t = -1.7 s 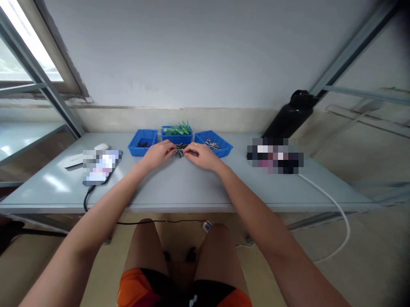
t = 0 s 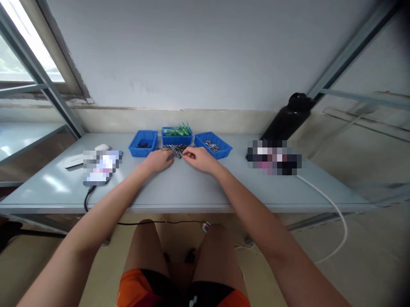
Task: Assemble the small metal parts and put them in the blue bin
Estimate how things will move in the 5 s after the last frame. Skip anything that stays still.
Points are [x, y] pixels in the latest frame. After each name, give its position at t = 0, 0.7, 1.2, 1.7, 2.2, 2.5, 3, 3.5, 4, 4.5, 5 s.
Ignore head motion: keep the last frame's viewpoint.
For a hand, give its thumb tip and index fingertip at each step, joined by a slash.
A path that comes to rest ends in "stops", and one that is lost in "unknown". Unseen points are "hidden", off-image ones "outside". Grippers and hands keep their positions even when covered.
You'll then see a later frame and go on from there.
thin metal pin: hidden [181, 160] [182, 151] [182, 156] [182, 151] [183, 151] [183, 148] [185, 144] [184, 146] [183, 150] [181, 150]
left hand: [173, 159]/[175, 154] [171, 158]/[173, 161] [175, 156]/[177, 153] [177, 158]/[180, 155] [178, 153]/[178, 154] [180, 152]/[182, 152] [177, 151]/[179, 151] [180, 149]/[181, 144] [182, 151]/[185, 150] [181, 152]/[184, 152] [176, 153]/[176, 152]
right hand: [184, 158]/[183, 158] [184, 163]/[181, 164] [185, 157]/[183, 151] [186, 157]/[184, 161] [186, 152]/[184, 156] [186, 152]/[183, 156] [188, 147]/[186, 150] [192, 142]/[188, 145] [186, 147]/[183, 151] [182, 154]/[183, 159] [184, 150]/[183, 152]

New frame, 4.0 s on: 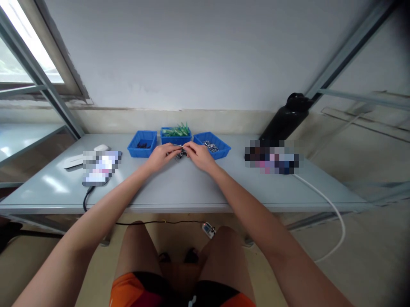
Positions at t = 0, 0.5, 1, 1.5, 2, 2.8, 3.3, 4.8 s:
thin metal pin: [183, 147] [182, 150] [179, 150] [180, 148] [180, 150] [181, 147] [181, 153] [200, 134]
left hand: [180, 152]/[183, 150] [180, 152]/[183, 152] [175, 154]/[175, 153] [174, 150]/[175, 150] [177, 150]/[179, 149] [175, 150]/[176, 150] [179, 154]/[180, 154] [173, 154]/[176, 153]
right hand: [184, 148]/[182, 151] [180, 154]/[181, 159] [182, 150]/[181, 152] [185, 148]/[184, 152] [182, 154]/[178, 156] [187, 147]/[184, 149] [181, 158]/[179, 162] [205, 137]/[202, 139]

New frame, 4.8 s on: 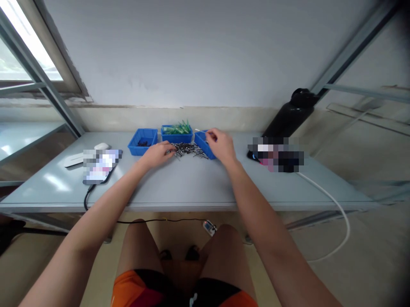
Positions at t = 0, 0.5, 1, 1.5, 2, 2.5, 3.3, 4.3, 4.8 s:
thin metal pin: hidden hidden hidden [190, 145] [182, 152] stops
left hand: [174, 152]/[177, 151] [171, 156]/[176, 154] [162, 154]/[171, 152] [161, 155]/[167, 155] [175, 153]/[180, 152] [176, 151]/[176, 152] [176, 149]/[177, 150] [175, 155]/[176, 157] [175, 153]/[174, 155]
right hand: [206, 135]/[204, 136] [196, 142]/[194, 143] [195, 143]/[193, 144] [192, 145]/[190, 147] [184, 153]/[182, 152] [186, 151]/[184, 155] [186, 151]/[183, 154] stops

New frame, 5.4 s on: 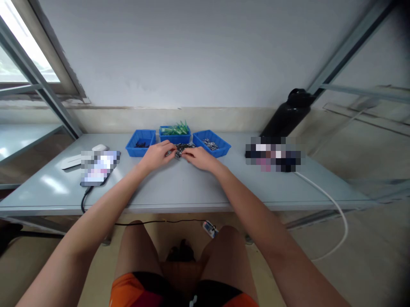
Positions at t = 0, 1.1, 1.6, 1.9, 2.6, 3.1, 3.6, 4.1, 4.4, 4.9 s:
left hand: [174, 151]/[175, 152] [173, 156]/[175, 158] [173, 152]/[174, 154] [175, 152]/[176, 153] [178, 154]/[180, 154] [179, 157]/[180, 160] [175, 153]/[176, 156] [175, 154]/[175, 155] [174, 148]/[175, 149] [174, 149]/[175, 149]
right hand: [184, 156]/[179, 158] [184, 151]/[182, 153] [185, 150]/[183, 152] [184, 156]/[179, 158] [180, 154]/[178, 156] [179, 158]/[180, 160] [184, 151]/[184, 156] [185, 148]/[185, 153] [184, 152]/[183, 156] [186, 149]/[184, 151]

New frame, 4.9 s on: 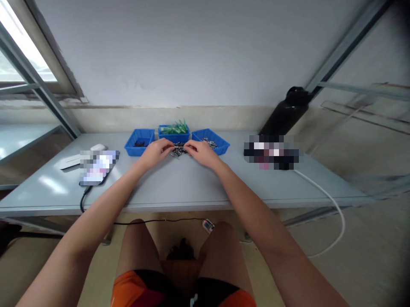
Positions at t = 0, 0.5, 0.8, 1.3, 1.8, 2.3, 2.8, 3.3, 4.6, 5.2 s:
thin metal pin: [179, 147] [178, 148] [178, 148] [178, 149] [182, 149] [206, 140] hidden hidden hidden hidden
left hand: [173, 148]/[174, 148] [174, 151]/[175, 152] [173, 146]/[174, 147] [172, 148]/[174, 149] [171, 149]/[173, 150] [170, 154]/[172, 153] [169, 157]/[174, 151] [170, 154]/[171, 154] [172, 151]/[173, 152] [172, 150]/[174, 150]
right hand: [185, 148]/[183, 150] [184, 146]/[182, 148] [183, 151]/[180, 153] [184, 151]/[182, 154] [185, 154]/[180, 152] [206, 140]/[202, 138] [194, 142]/[189, 139] [187, 149]/[183, 148] [185, 152]/[183, 155] [185, 150]/[183, 153]

